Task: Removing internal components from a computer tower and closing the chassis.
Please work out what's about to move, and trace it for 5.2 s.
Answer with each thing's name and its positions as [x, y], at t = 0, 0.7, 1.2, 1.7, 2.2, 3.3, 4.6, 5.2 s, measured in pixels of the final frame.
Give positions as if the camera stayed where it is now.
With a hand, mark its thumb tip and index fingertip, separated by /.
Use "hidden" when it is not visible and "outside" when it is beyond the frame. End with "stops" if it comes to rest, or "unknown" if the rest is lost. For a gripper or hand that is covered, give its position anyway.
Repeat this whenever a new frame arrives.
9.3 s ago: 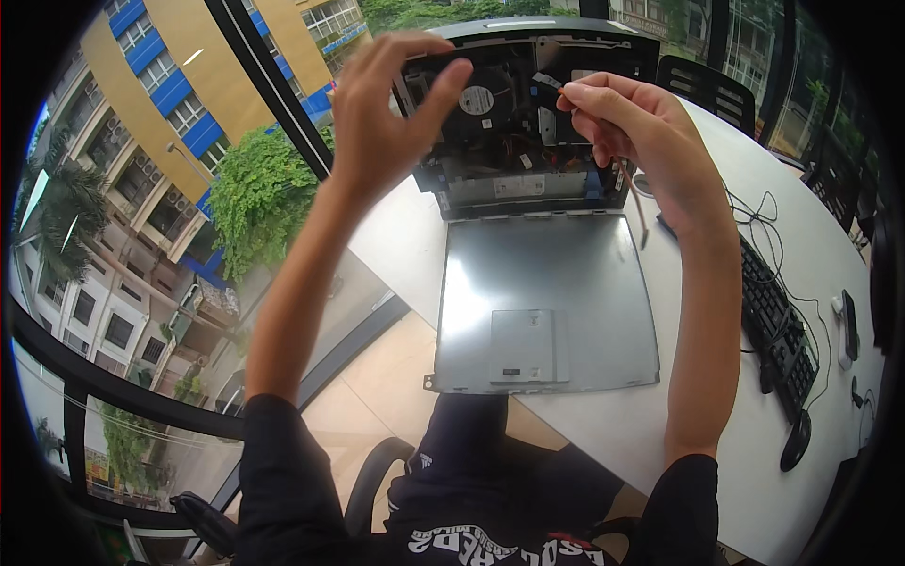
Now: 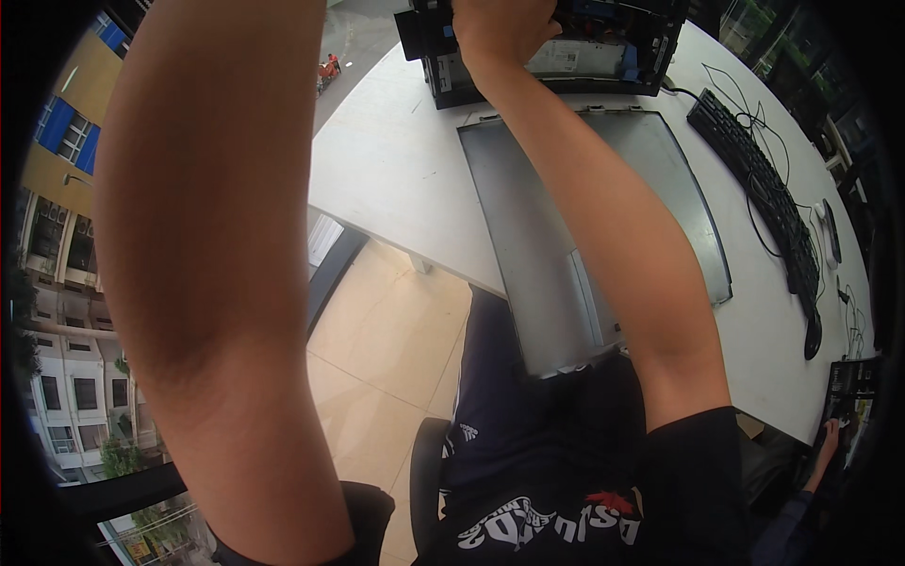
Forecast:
multicolored power cable with black connector: hidden hidden hidden [564, 35] [565, 35] [598, 41] [532, 27] [529, 27]
right hand: outside outside [468, 7]/[482, 4] [593, 57]/[587, 28] [565, 97]/[558, 54] [726, 249]/[734, 212] [724, 256]/[732, 220] [727, 258]/[733, 226]

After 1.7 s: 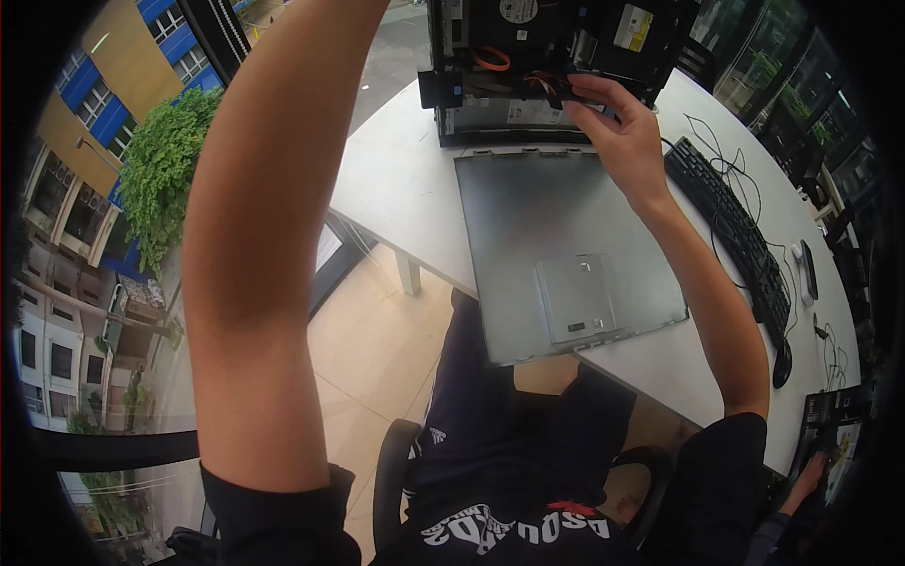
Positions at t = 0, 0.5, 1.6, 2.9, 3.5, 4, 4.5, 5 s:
multicolored power cable with black connector: [547, 86] [550, 86] [575, 92] [527, 78] stops
left hand: outside outside [524, 169]/[525, 134] [538, 127]/[536, 86] [468, 230]/[458, 210] [471, 340]/[479, 328] [470, 354]/[473, 320] [465, 345]/[468, 309]
right hand: [571, 105]/[570, 80] [547, 138]/[545, 101] [688, 276]/[696, 243] [686, 282]/[694, 251] [689, 285]/[696, 256] [686, 291]/[679, 260] [709, 295]/[684, 254] [721, 293]/[685, 247]

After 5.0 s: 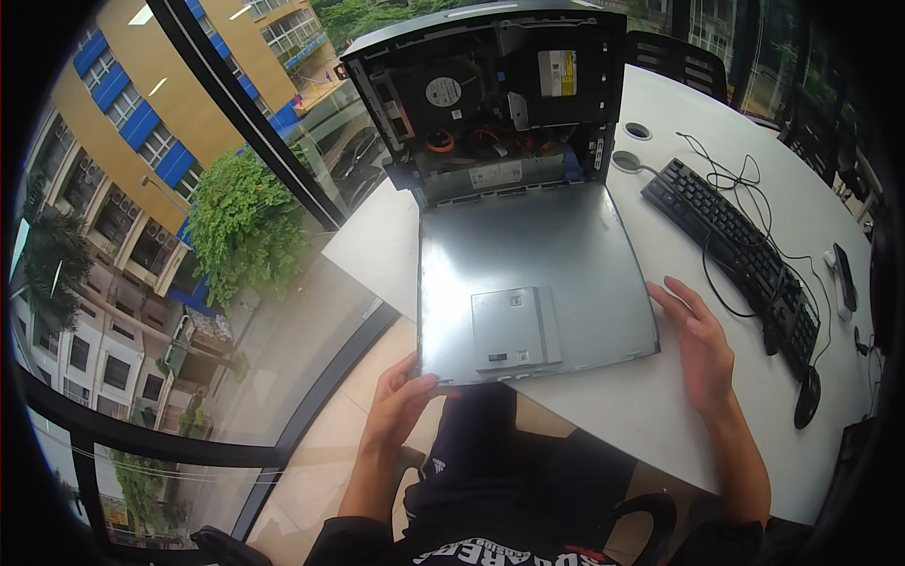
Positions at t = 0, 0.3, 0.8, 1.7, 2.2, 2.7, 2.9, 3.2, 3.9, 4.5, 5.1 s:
metal computer side panel: [532, 286] [530, 286] [532, 283] [520, 246] [503, 149] [499, 118] [502, 118] [506, 117] [514, 110] [510, 110] [511, 117]
left hand: [430, 379]/[442, 350] [429, 376]/[442, 346] [426, 375]/[439, 347] [368, 301]/[410, 292] [348, 140]/[330, 138] [358, 62]/[342, 64] [361, 57]/[360, 56] [369, 56]/[374, 58] [394, 44]/[387, 49] [380, 33]/[391, 49] [385, 44]/[384, 48]
right hand: [691, 328]/[663, 281] [687, 333]/[663, 280] [676, 345]/[655, 282] [667, 278]/[670, 247] [645, 104]/[656, 94] [597, 36]/[631, 35] [602, 24]/[631, 28] [612, 12]/[595, 30] [635, 11]/[613, 32] [634, 5]/[605, 18] [628, 12]/[621, 31]

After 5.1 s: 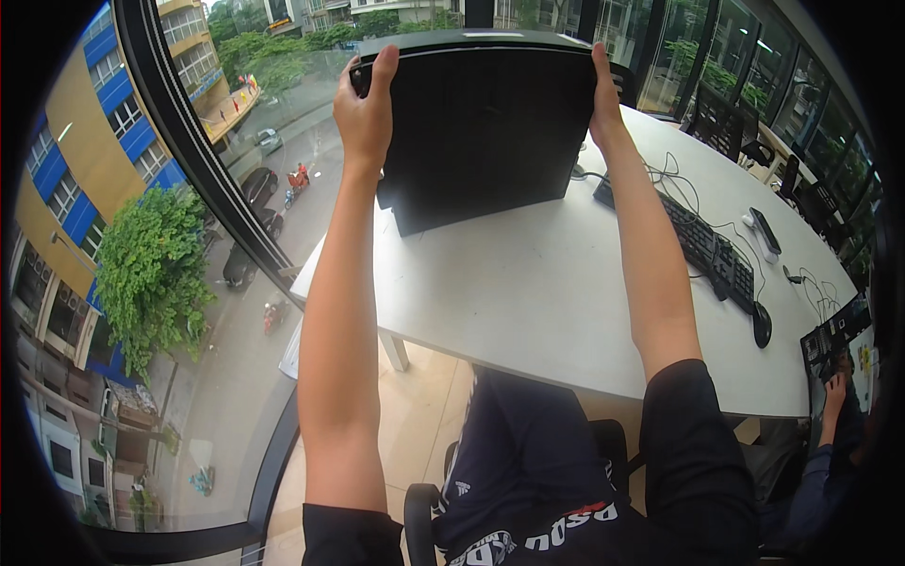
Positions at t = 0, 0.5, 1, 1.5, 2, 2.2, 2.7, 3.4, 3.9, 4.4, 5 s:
left hand: [391, 52]/[362, 59] [370, 59]/[364, 74] [357, 69]/[356, 92] [361, 70]/[347, 89] [380, 68]/[352, 81] [387, 68]/[368, 78] [374, 63]/[331, 61] [496, 64]/[429, 40] [497, 72]/[429, 54] [495, 69]/[440, 48] [497, 68]/[440, 55]
right hand: [598, 44]/[574, 56] [584, 50]/[553, 64] [570, 56]/[544, 70] [569, 57]/[543, 67] [564, 57]/[546, 70] [565, 58]/[547, 70] [565, 56]/[548, 68] [566, 51]/[548, 60] [480, 25]/[493, 47] [470, 37]/[490, 41] [512, 73]/[499, 34]

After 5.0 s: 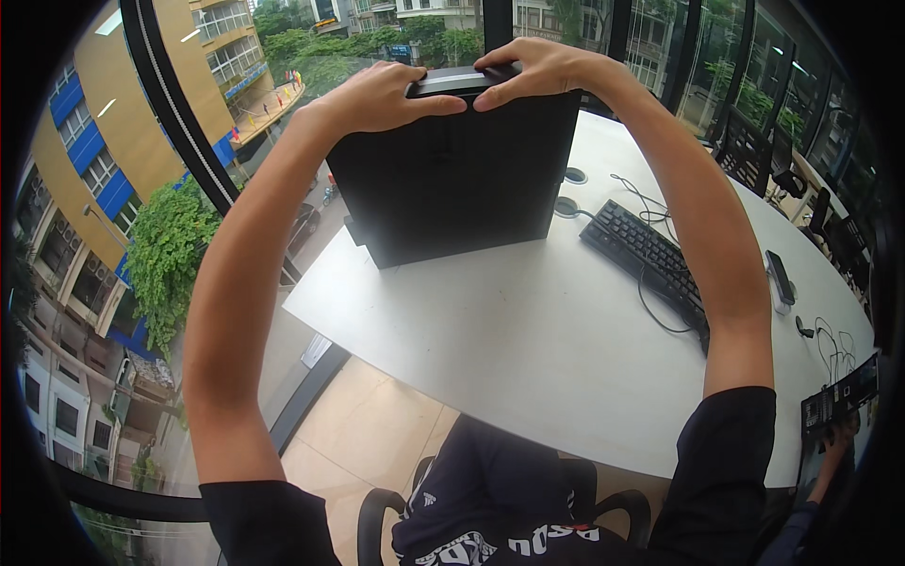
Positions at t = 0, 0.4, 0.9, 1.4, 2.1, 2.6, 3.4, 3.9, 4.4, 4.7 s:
metal computer side panel: [452, 177] [452, 178] [455, 177] [450, 179] [449, 175] [451, 182] [450, 179] [438, 188] [440, 183] [444, 182]
left hand: [460, 113]/[418, 95] [455, 114]/[417, 87] [407, 143]/[385, 88] [391, 124]/[363, 89] [398, 117]/[366, 90] [396, 118]/[367, 88] [389, 119]/[357, 91] [341, 157]/[322, 155] [347, 156]/[341, 162] [352, 149]/[336, 159]
right hand: [479, 115]/[482, 68] [474, 117]/[480, 66] [488, 114]/[500, 73] [492, 105]/[508, 74] [486, 104]/[510, 79] [487, 110]/[495, 78] [483, 105]/[494, 73] [501, 128]/[509, 105] [501, 111]/[507, 98] [500, 105]/[510, 74]

